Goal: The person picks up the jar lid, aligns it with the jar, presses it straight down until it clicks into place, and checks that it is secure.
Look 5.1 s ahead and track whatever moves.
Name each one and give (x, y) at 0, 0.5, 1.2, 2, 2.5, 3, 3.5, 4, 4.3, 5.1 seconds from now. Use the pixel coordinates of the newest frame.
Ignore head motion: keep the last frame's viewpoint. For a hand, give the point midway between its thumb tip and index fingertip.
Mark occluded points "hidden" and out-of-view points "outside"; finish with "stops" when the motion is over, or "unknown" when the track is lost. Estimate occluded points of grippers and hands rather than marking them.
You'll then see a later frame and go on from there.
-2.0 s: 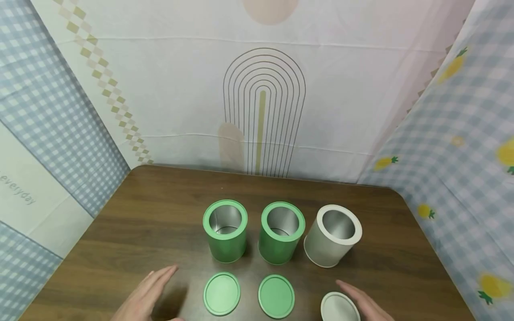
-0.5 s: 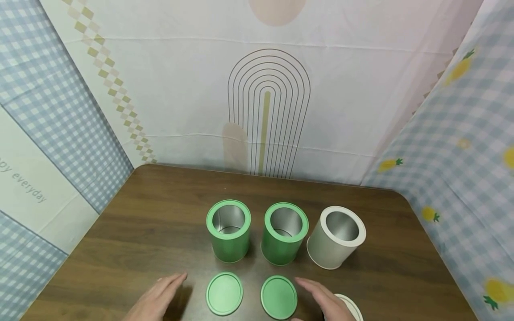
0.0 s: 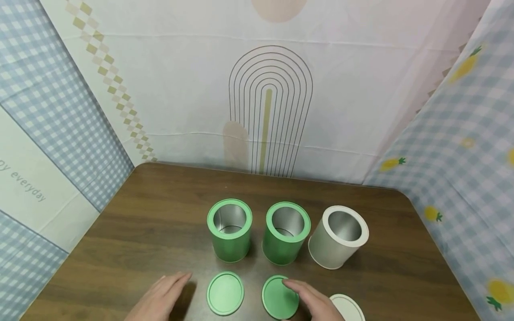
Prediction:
left hand: (196, 300) (198, 294) (201, 297) (204, 295) (209, 294) (214, 291) (219, 288) stops
right hand: (283, 302) (273, 303) (264, 305) (249, 306) (244, 307) (240, 307) (238, 308) (240, 302) (239, 300) (237, 293)

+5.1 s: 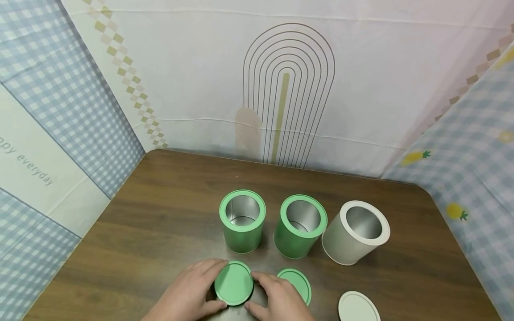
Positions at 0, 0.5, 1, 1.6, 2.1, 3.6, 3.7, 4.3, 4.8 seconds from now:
green round jar lid: (234, 283) (236, 280) (236, 279) (237, 277) (237, 276) (238, 270) stops
left hand: (231, 282) (233, 281) (235, 279) (234, 277) (233, 277) (235, 272) stops

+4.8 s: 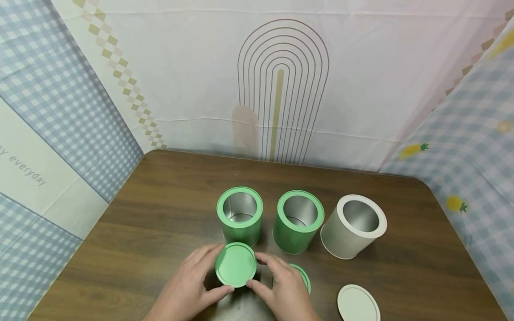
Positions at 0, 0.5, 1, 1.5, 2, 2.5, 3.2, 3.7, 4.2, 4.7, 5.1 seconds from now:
green round jar lid: (236, 265) (235, 265) (235, 263) (235, 264) (235, 264) (235, 261) (236, 257) (235, 253) (235, 251) (236, 248) (237, 246)
right hand: (252, 269) (252, 269) (250, 270) (250, 270) (250, 270) (249, 268) (249, 266) (249, 263) (249, 259) stops

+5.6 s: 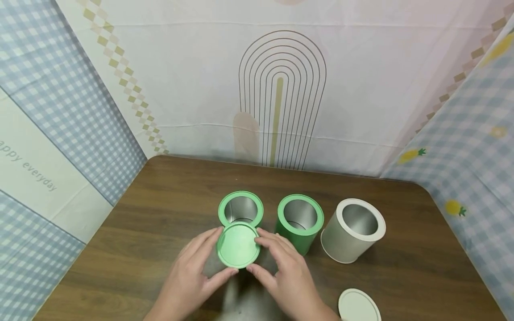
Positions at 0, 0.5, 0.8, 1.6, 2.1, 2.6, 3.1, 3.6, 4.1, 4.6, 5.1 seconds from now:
green round jar lid: (239, 245) (240, 242) (240, 239) (240, 232) (239, 229) (238, 226) (239, 221) (240, 216) (240, 214) stops
left hand: (233, 247) (233, 244) (235, 241) (234, 234) (233, 232) (233, 228) (233, 222) (234, 217) (236, 214) stops
right hand: (252, 255) (254, 251) (254, 248) (253, 240) (252, 237) (251, 232) (252, 228) (251, 223) (252, 220) stops

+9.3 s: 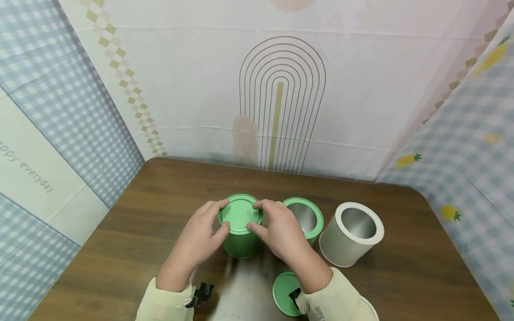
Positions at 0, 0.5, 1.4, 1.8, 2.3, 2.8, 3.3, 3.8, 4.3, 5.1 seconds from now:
left hand: (231, 211) (232, 211) (246, 220) (251, 225) (254, 227) (259, 232) (265, 239) (273, 247) (277, 251) (284, 265)
right hand: (253, 216) (253, 215) (265, 221) (270, 226) (274, 230) (277, 240) (281, 247) (284, 253) (290, 260) (291, 266)

